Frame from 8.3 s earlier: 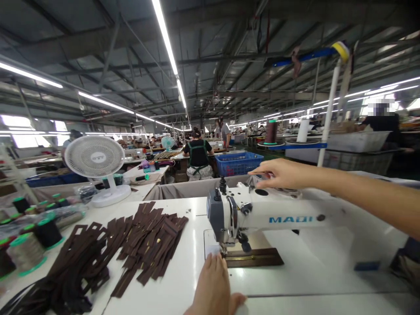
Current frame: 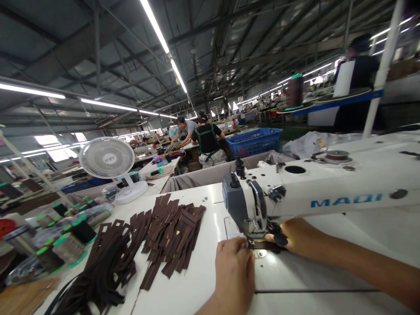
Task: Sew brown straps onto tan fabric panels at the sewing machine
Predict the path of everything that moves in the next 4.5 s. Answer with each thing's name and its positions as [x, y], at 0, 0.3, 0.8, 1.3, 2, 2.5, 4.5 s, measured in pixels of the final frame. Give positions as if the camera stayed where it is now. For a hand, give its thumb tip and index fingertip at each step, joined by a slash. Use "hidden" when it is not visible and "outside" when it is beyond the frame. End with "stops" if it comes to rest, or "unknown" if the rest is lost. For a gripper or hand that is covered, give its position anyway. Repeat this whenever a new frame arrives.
tan fabric panel with brown zipper strap: [292, 227] [318, 312] [323, 301] [323, 287] [327, 288] [280, 250] [306, 249]
metal thread snips: hidden [297, 270] [291, 294] [287, 279] outside hidden hidden
left hand: [248, 255]/[256, 254] [257, 264]/[262, 260] [259, 269]/[262, 267] [258, 264]/[260, 259] [271, 303]/[271, 289] [278, 287]/[265, 270] [267, 283]/[262, 263]

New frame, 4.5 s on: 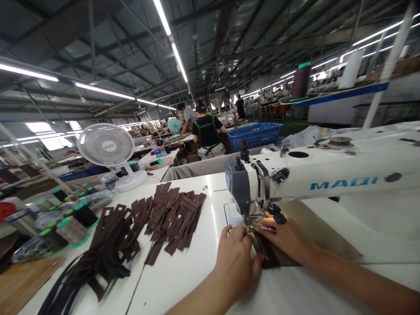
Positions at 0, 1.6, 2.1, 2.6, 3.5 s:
tan fabric panel with brown zipper strap: [301, 229] [301, 229] [304, 231] [298, 224] [296, 216]
metal thread snips: hidden hidden [291, 278] [281, 257] [272, 241]
left hand: [263, 258]/[259, 242] [263, 255]/[257, 238] [265, 265]/[265, 262] [259, 247]/[260, 246] [253, 234]/[251, 237]
right hand: [259, 224]/[258, 231] [258, 218]/[260, 224] [285, 264]/[267, 256] [273, 247]/[261, 244] [271, 232]/[254, 227]

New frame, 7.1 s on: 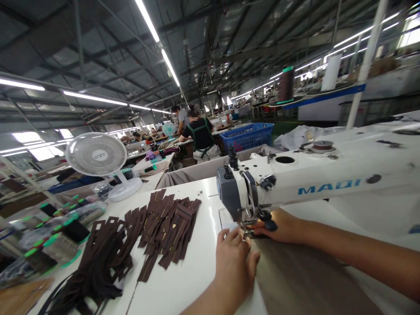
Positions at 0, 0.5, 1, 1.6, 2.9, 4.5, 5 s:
tan fabric panel with brown zipper strap: [302, 278] [297, 271] [303, 278] outside outside hidden hidden
left hand: [257, 254]/[257, 250] [257, 253]/[255, 246] [258, 256]/[256, 246] outside unknown

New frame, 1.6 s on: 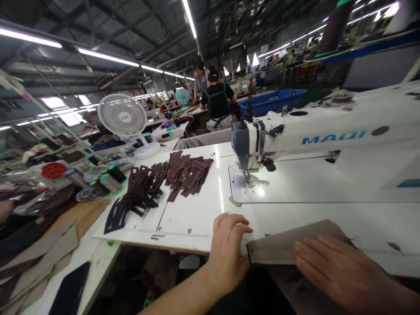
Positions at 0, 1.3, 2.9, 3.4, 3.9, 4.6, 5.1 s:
tan fabric panel with brown zipper strap: [292, 249] [88, 264] hidden hidden hidden hidden hidden
plain tan fabric panel: hidden hidden outside [325, 235] [299, 219] [300, 214] [301, 215]
metal thread snips: hidden hidden outside [323, 185] [342, 217] [376, 273] [371, 274]
left hand: [240, 250]/[253, 235] [21, 287]/[26, 286] unknown

